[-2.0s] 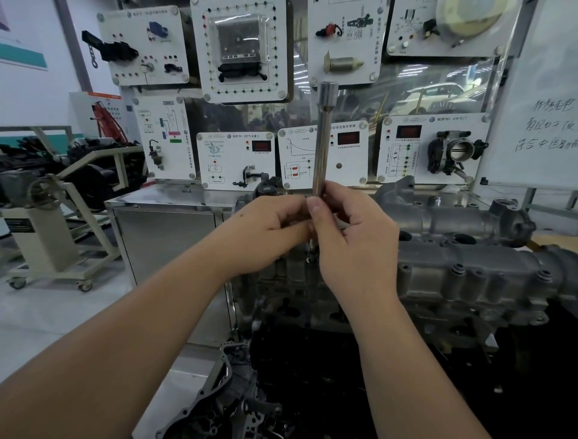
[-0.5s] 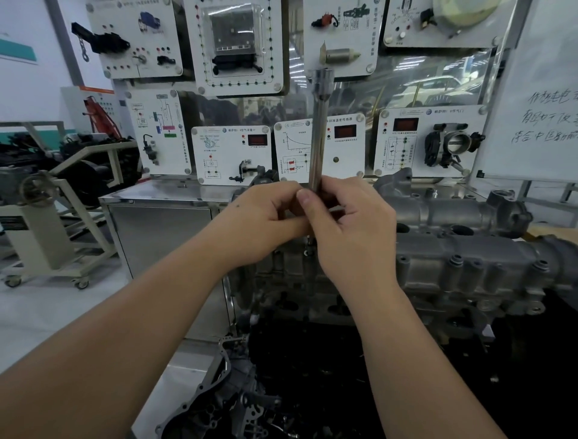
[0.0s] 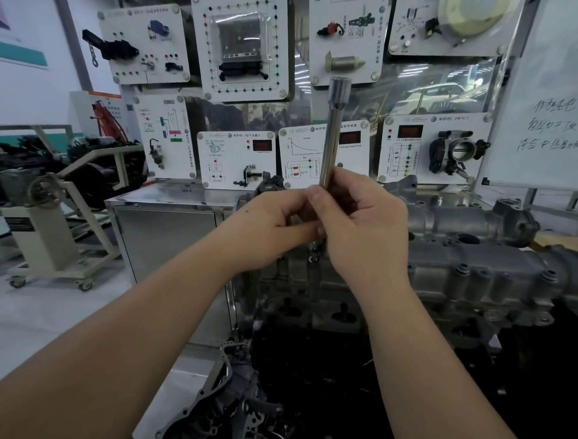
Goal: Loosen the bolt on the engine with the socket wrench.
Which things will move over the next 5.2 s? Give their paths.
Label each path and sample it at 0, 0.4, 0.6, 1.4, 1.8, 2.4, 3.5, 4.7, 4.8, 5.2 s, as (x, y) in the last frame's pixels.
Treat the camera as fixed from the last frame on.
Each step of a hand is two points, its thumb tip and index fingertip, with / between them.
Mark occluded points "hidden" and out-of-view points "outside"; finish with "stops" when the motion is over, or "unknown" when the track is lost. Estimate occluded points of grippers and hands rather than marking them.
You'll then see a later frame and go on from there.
left hand: (322, 225)/(328, 220) (317, 221)/(325, 218) (318, 217)/(315, 225) (319, 226)/(316, 224) (322, 224)/(319, 218) (321, 224)/(316, 225) (318, 216)/(316, 228) (318, 222)/(329, 214) (318, 224)/(320, 216) (319, 220)/(328, 215)
right hand: (315, 185)/(310, 179) (314, 165)/(311, 150) (320, 168)/(322, 131) (315, 171)/(316, 154) (310, 173)/(313, 142) (316, 176)/(309, 161) (323, 177)/(324, 138) (311, 176)/(327, 134) (316, 176)/(328, 135) (309, 178)/(327, 134)

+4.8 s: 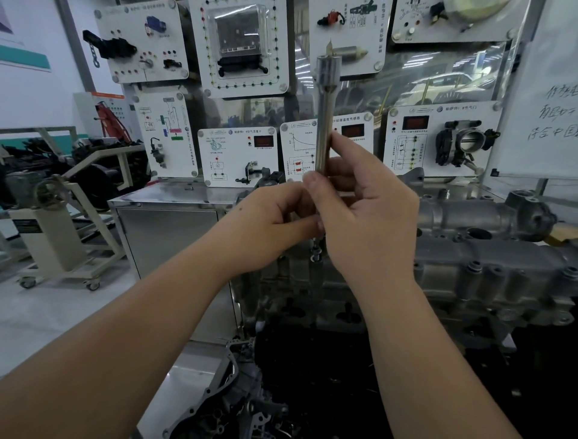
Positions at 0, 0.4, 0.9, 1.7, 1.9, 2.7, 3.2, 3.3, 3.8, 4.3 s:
left hand: (319, 221)/(322, 212) (320, 217)/(329, 211) (322, 218)/(327, 217) (323, 214)/(320, 219) (322, 217)/(324, 217) (325, 212)/(321, 221) (315, 210)/(317, 219) (316, 211)/(320, 218) (318, 215)/(324, 216) (319, 219)/(323, 208)
right hand: (316, 171)/(327, 127) (308, 173)/(326, 126) (310, 174)/(318, 130) (324, 166)/(321, 135) (310, 168)/(324, 123) (319, 167)/(314, 143) (322, 170)/(321, 130) (324, 170)/(325, 127) (316, 170)/(314, 134) (309, 170)/(319, 132)

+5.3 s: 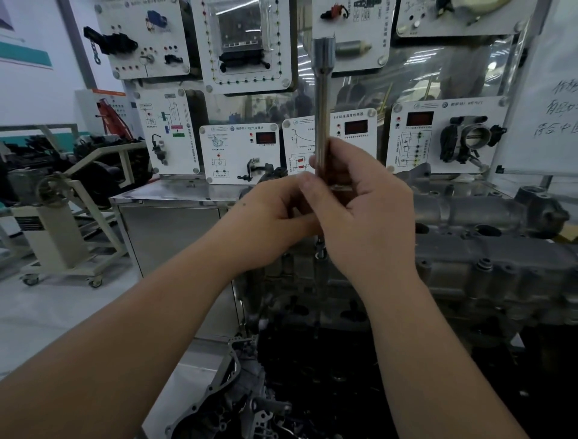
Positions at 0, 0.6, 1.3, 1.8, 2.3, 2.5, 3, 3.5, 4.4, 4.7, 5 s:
left hand: (324, 217)/(328, 211) (323, 211)/(322, 214) (321, 214)/(328, 209) (322, 214)/(329, 212) (322, 213)/(326, 210) (324, 215)/(325, 212) (324, 214)/(315, 218) (320, 211)/(322, 217) (327, 212)/(321, 208) (326, 209)/(332, 206) (333, 213)/(327, 208)
right hand: (311, 171)/(312, 144) (324, 163)/(318, 141) (319, 167)/(331, 126) (318, 167)/(328, 126) (322, 169)/(323, 132) (320, 167)/(319, 145) (326, 165)/(320, 142) (325, 165)/(317, 143) (320, 170)/(323, 138) (320, 167)/(330, 131) (312, 144)/(327, 124)

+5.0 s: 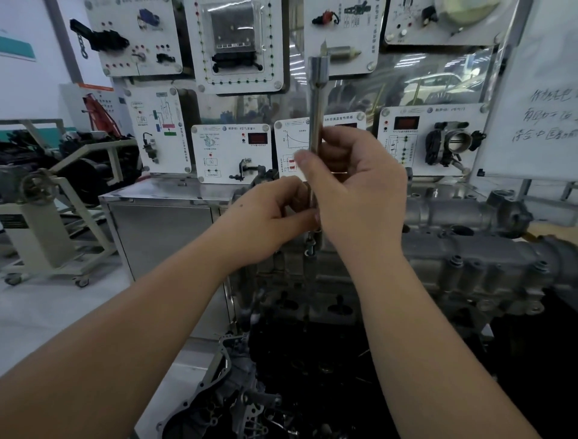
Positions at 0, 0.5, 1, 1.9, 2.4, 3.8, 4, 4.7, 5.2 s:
steel socket wrench with extension bar: (315, 145) (306, 149) (298, 156) (312, 153) (310, 154) (307, 153) (310, 153) (298, 150) (302, 151)
left hand: (321, 214)/(316, 209) (326, 210)/(308, 209) (325, 215)/(311, 205) (312, 215)/(322, 205) (324, 215)/(326, 212) (320, 223)/(321, 211) (324, 222)/(300, 215) (321, 218)/(322, 211) (323, 223)/(311, 214)
right hand: (302, 151)/(315, 132) (286, 134)/(296, 122) (279, 110)/(276, 122) (292, 85)/(288, 129) (298, 37)/(307, 107) (285, 125)/(290, 152) (293, 130)/(299, 108) (292, 145)/(288, 131) (289, 143)/(293, 142)

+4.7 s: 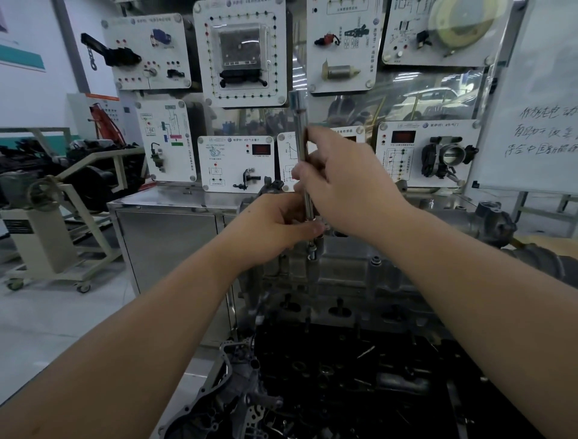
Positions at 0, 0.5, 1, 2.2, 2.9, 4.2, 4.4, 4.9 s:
steel socket wrench with extension bar: (303, 165) (307, 165) (316, 164) (317, 164) (309, 165) (316, 163) (311, 164) (311, 161)
left hand: (323, 226)/(325, 219) (326, 230)/(315, 222) (323, 223)/(313, 218) (323, 218)/(324, 218) (318, 222)/(314, 215) (314, 221)/(317, 213) (328, 222)/(319, 218) (315, 216)/(311, 221)
right hand: (298, 160)/(295, 148) (296, 159)/(299, 157) (306, 161)/(310, 171) (311, 166)/(305, 150) (299, 159)/(301, 164) (303, 153)/(306, 151) (304, 153)/(301, 143) (303, 159)/(301, 132)

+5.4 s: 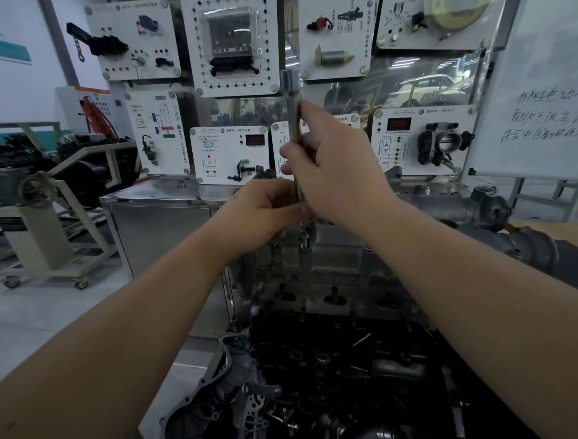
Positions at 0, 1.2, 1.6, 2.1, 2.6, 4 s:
steel socket wrench with extension bar: (296, 149) (302, 149) (302, 149) (309, 147) (302, 146) (301, 147)
right hand: (290, 140)/(284, 118) (292, 136)/(285, 122) (293, 134)/(287, 118) (299, 130)/(299, 113) (293, 139)/(287, 103) (290, 139)/(284, 105)

